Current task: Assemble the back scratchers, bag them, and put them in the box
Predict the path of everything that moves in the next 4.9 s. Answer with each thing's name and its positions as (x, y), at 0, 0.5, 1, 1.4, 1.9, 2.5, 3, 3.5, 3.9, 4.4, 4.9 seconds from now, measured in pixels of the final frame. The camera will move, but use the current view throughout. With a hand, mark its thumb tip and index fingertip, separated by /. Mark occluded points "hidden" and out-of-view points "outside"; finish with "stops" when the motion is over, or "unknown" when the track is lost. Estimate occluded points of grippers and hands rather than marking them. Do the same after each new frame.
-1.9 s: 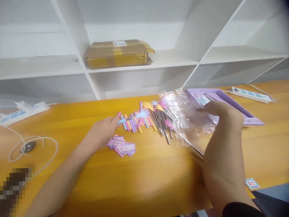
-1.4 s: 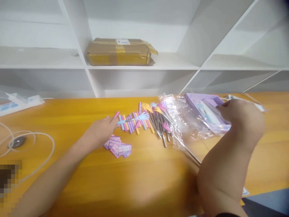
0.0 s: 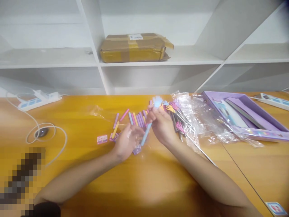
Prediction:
blue back scratcher with blue handle: (150, 122) (150, 122) (140, 126) (143, 121) (140, 125) (141, 123) (137, 124) (135, 122) (135, 122) (126, 108) (124, 113)
clear plastic bag: (113, 121) (98, 111) (94, 109) (103, 108) (118, 110) (113, 107) (108, 104) (115, 111) (120, 108) (104, 98) (103, 103)
left hand: (130, 120)/(142, 132) (106, 104)/(116, 102) (110, 108)/(122, 108) (130, 119)/(128, 115) (130, 116)/(131, 118) (139, 128)/(137, 120) (139, 129)/(139, 123) (141, 131)/(138, 122) (141, 129)/(138, 124) (120, 106)/(115, 103) (134, 119)/(129, 117)
right hand: (153, 107)/(149, 109) (143, 128)/(139, 122) (140, 131)/(151, 140) (144, 125)/(151, 135) (143, 126)/(152, 135) (144, 124)/(149, 136) (138, 125)/(138, 133) (137, 125)/(138, 117) (137, 126)/(135, 123) (143, 116)/(143, 124) (142, 123)/(143, 116)

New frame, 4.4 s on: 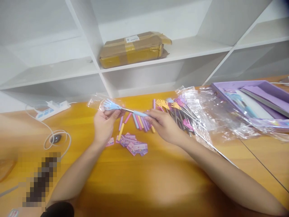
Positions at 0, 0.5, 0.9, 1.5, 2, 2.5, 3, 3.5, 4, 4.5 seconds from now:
blue back scratcher with blue handle: (127, 110) (126, 116) (117, 115) (120, 113) (125, 109) (126, 108) (126, 105) (124, 105) (126, 109) (130, 108)
clear plastic bag: (105, 103) (106, 108) (109, 110) (117, 110) (120, 104) (123, 101) (122, 96) (121, 100) (124, 105) (128, 102)
left hand: (121, 110)/(116, 107) (136, 121)/(132, 119) (134, 120)/(129, 115) (140, 141)/(143, 141) (135, 130)/(146, 135) (130, 120)/(136, 119) (136, 124)/(136, 123) (135, 121)/(133, 117) (134, 120)/(133, 119) (137, 123)/(138, 121)
right hand: (144, 117)/(146, 125) (144, 124)/(144, 117) (141, 130)/(139, 126) (142, 134)/(141, 133) (142, 137)/(138, 136) (138, 138)/(136, 135) (137, 147)/(134, 133) (140, 138)/(139, 136) (141, 142)/(139, 140) (140, 134)/(144, 132)

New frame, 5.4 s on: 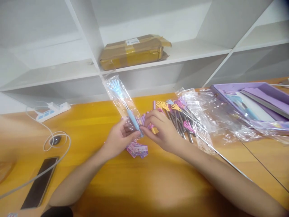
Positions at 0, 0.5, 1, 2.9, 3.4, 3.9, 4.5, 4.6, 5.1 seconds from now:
blue back scratcher with blue handle: (128, 110) (133, 111) (133, 109) (133, 156) (134, 158) (133, 160) (135, 163) stops
clear plastic bag: (125, 104) (130, 105) (130, 104) (134, 152) (135, 154) (134, 156) (135, 160) stops
left hand: (141, 132)/(139, 120) (143, 135)/(144, 126) (140, 135)/(144, 124) (135, 126)/(135, 120) (133, 124)/(135, 122) (131, 124)/(133, 124) (133, 127)/(135, 127) stops
right hand: (143, 127)/(147, 128) (141, 131)/(149, 138) (145, 131)/(147, 140) unknown

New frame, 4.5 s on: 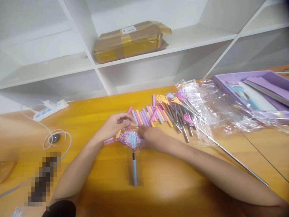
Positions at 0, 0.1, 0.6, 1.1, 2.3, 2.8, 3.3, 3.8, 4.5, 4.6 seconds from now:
small purple and white label card: hidden hidden (144, 130) (131, 141) (136, 135) (138, 134) (137, 131) stops
right hand: (141, 146)/(142, 137) (143, 148)/(142, 140) (146, 131)/(150, 132) (140, 141)/(142, 142) (141, 133)/(137, 132) (142, 132)/(143, 134) (140, 131)/(142, 132) (142, 132)/(137, 131) (141, 136)/(141, 136) (141, 135)/(142, 136)

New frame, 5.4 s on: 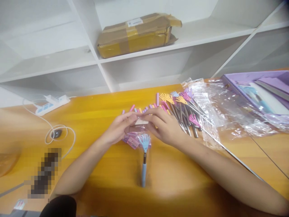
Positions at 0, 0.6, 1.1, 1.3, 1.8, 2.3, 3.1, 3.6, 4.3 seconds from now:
blue back scratcher with blue handle: (144, 161) (142, 164) (144, 164) (144, 165) (142, 168) (144, 163) (143, 167) (144, 162) (135, 155)
clear plastic bag: (144, 156) (143, 158) (144, 159) (144, 160) (143, 162) (144, 158) (143, 162) (145, 157) (137, 151)
small purple and white label card: (141, 121) (144, 114) (140, 121) (139, 123) (138, 128) (137, 129) (135, 130) (144, 125) (140, 121)
left hand: (140, 119)/(143, 116) (138, 115)/(133, 120) (137, 116)/(137, 119) (137, 117)/(135, 122) (138, 118)/(134, 123) (140, 119)/(134, 126) (138, 118)/(134, 125) (144, 122)/(146, 124) (143, 125)/(145, 130)
right hand: (146, 122)/(143, 119) (148, 118)/(145, 111) (152, 121)/(135, 118) (150, 122)/(139, 119) (146, 126)/(139, 124) (147, 125)/(142, 124) (144, 135)/(137, 131) (147, 117)/(145, 119) (149, 128)/(140, 123)

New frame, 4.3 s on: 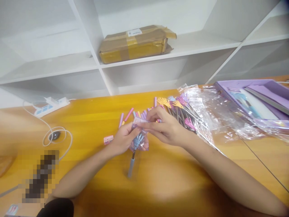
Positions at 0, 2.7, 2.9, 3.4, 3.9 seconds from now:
blue back scratcher with blue handle: (134, 156) (246, 101) stops
clear plastic bag: (135, 151) (245, 99) stops
blue back scratcher with bare metal shaft: (172, 99) (172, 99) (172, 99) (172, 94) (180, 81)
left hand: (142, 127)/(144, 132) (149, 176)/(155, 180) (150, 174)/(154, 179) (147, 171)/(151, 178) (145, 171)/(150, 179)
right hand: (147, 130)/(138, 125) (244, 86)/(246, 87) (194, 92)/(195, 93) (173, 96)/(177, 98) (158, 102)/(160, 101)

